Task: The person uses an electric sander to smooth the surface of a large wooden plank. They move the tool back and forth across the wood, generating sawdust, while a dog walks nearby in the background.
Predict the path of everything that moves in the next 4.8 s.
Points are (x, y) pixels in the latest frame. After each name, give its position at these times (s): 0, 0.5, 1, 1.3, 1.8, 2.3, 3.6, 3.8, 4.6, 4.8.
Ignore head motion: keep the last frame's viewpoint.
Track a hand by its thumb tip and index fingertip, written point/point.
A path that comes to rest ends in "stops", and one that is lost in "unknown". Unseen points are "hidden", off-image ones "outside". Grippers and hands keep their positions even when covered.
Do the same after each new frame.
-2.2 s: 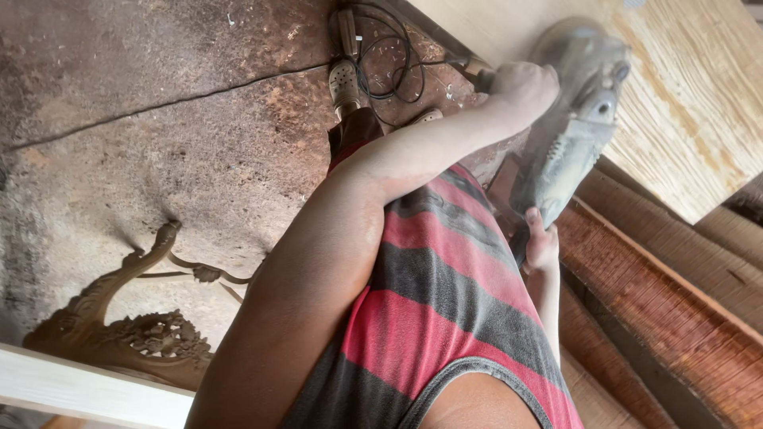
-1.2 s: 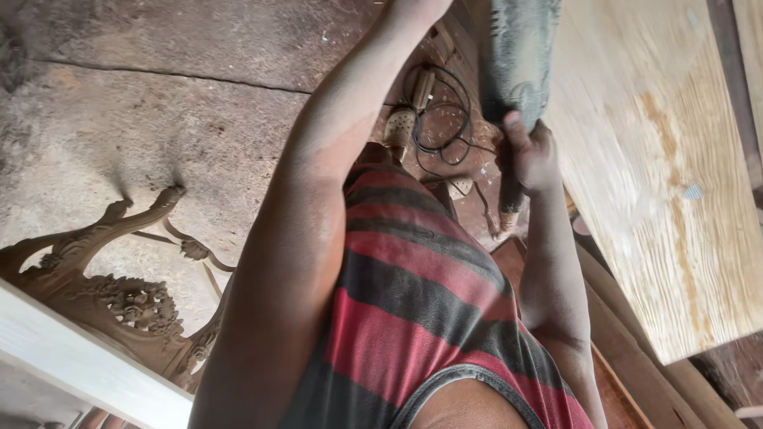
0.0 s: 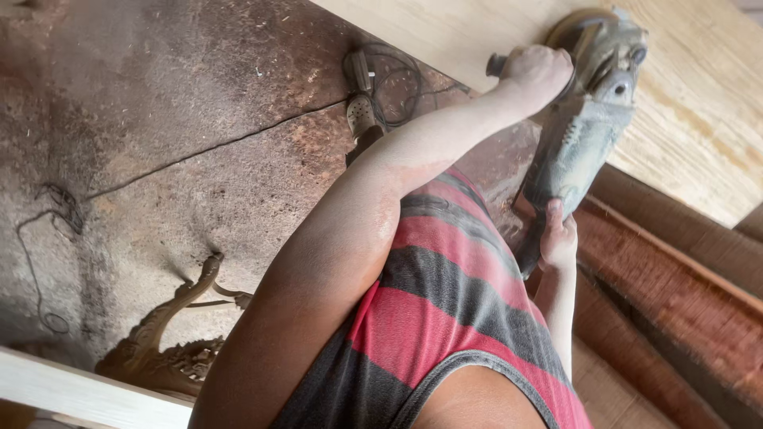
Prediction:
dusty grey-green electric sander: (584, 129) (454, 53) (514, 68) (590, 110) (694, 150) (680, 125) (760, 178) (730, 142) (700, 129) (751, 164)
left hand: (552, 60)/(549, 61) (388, 0)/outside outside (548, 35)/(540, 29) (661, 86)/(656, 83) (640, 59)/(628, 59) unknown
right hand: (559, 200)/(542, 197) (456, 127)/(477, 116) (505, 137)/(526, 122) (576, 179)/(578, 179) (666, 215)/(657, 217) (661, 197)/(655, 195) (719, 232)/(699, 227) (687, 204)/(690, 202) (687, 206)/(691, 195) (734, 232)/(728, 224)

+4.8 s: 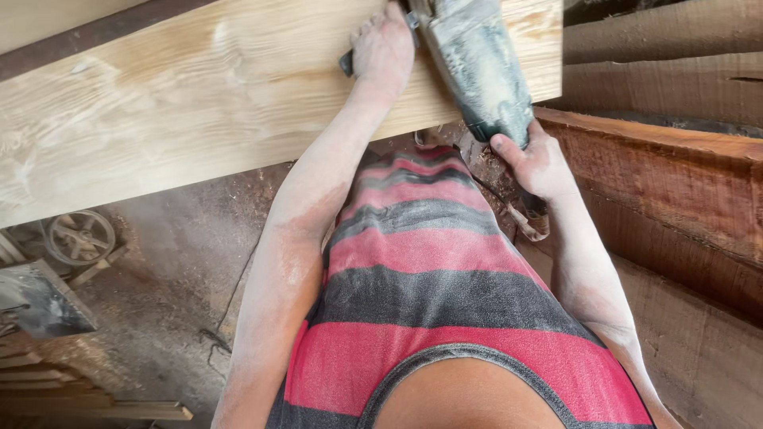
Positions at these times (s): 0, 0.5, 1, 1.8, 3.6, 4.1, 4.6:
dusty grey-green electric sander: (473, 54) (539, 29) (571, 22) (308, 94) (518, 58) (516, 74) (317, 117)
left hand: (392, 26)/(386, 16) outside outside (244, 92)/(238, 88) (443, 11)/(439, 1) (451, 20)/(447, 16) (255, 98)/(256, 99)
right hand: (493, 138)/(519, 117) (554, 120)/(574, 103) (570, 118)/(576, 116) (348, 159)/(374, 135) (531, 144)/(543, 135) (503, 162)/(512, 162) (343, 183)/(375, 165)

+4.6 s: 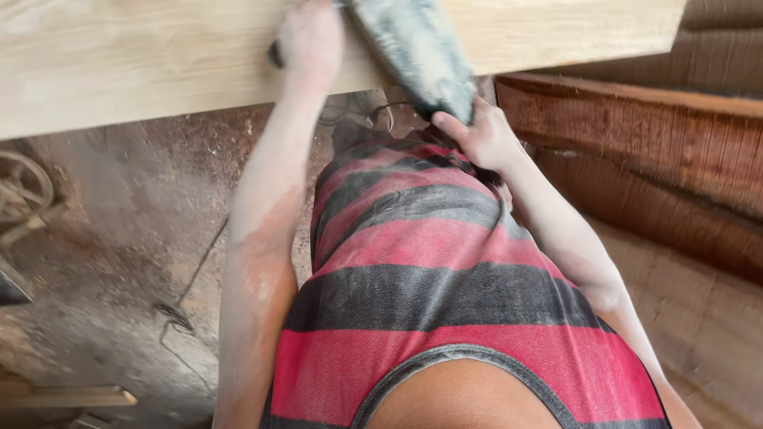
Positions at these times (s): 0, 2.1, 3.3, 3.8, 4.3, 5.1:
dusty grey-green electric sander: (405, 38) (563, 94) (631, 74) (612, 92) (636, 102) (396, 113)
left hand: (321, 8)/(319, 11) (475, 42)/(471, 44) unknown
right hand: (440, 117)/(466, 103) (540, 176)/(587, 146) (612, 139)/(664, 119) (609, 170)/(648, 145) (600, 176)/(636, 156) (425, 188)/(465, 136)

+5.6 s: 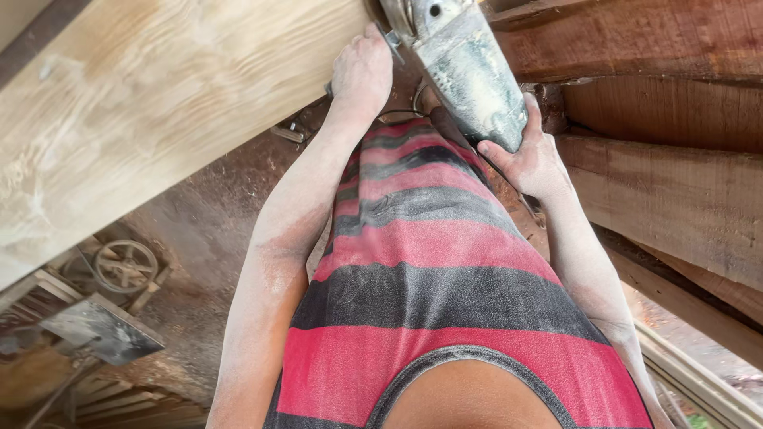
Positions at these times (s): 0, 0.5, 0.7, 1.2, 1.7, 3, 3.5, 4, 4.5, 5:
dusty grey-green electric sander: (463, 66) (563, 37) (536, 52) (581, 62) (353, 141) (557, 63) (557, 68) (604, 49) (413, 113) (323, 157)
left hand: (375, 46)/(370, 39) outside (449, 13)/(444, 3) (503, 15)/(501, 15) (284, 142)/(280, 144) (473, 33)/(465, 32) (474, 29)/(469, 21) outside (337, 106)/(333, 105) (261, 167)/(258, 164)
right hand: (481, 150)/(534, 94) (562, 117)/(618, 79) (550, 138)/(598, 94) (558, 153)/(595, 122) (390, 201)/(415, 145) (556, 147)/(607, 104) (567, 150)/(607, 113) (572, 144)/(603, 117) (438, 187)/(461, 154) (361, 209)/(384, 153)

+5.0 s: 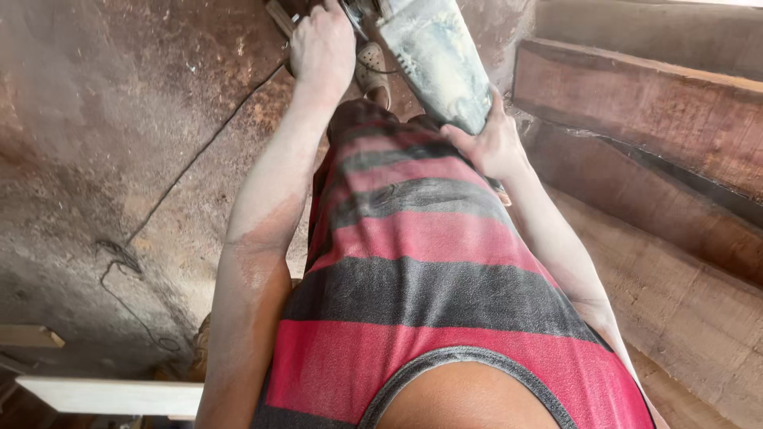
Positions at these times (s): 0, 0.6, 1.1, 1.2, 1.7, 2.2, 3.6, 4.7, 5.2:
dusty grey-green electric sander: (433, 50) (664, 97) (688, 93) (667, 84) (510, 53) (368, 27) (743, 58) outside (673, 4)
left hand: (337, 17)/(331, 12) (625, 27)/(618, 27) (655, 18)/(652, 17) (619, 13)/(615, 13) (416, 19)/(411, 14) (300, 26)/(301, 28) outside outside outside
right hand: (449, 131)/(501, 85) (614, 165)/(646, 152) (635, 162)/(655, 145) (615, 161)/(638, 144) (507, 138)/(544, 102) (394, 82)/(432, 16) (702, 130)/(682, 135) (531, 64)/(576, 38) (643, 91)/(667, 82)

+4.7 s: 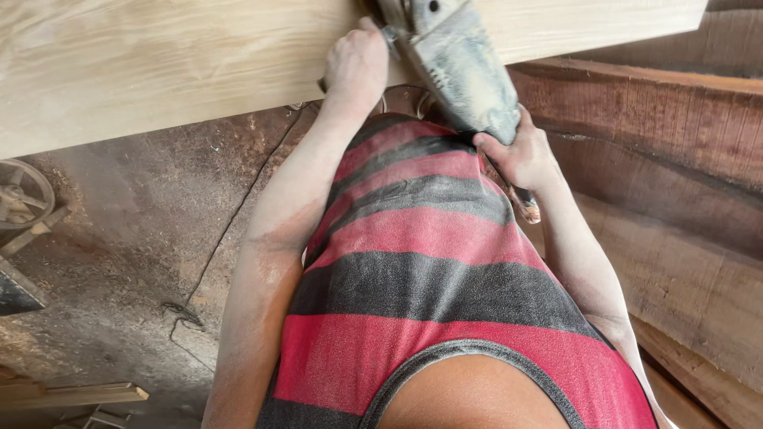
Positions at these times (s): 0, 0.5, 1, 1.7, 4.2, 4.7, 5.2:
dusty grey-green electric sander: (459, 62) (596, 61) (693, 65) (662, 82) (316, 27) outside outside
left hand: (369, 39)/(363, 38) (514, 21)/(509, 13) (632, 3)/outside unknown
right hand: (478, 140)/(517, 105) (588, 137)/(614, 118) (661, 131)/(673, 127) (652, 153)/(637, 145) (341, 57)/(356, 19) (564, 22)/outside (667, 50)/(653, 46)

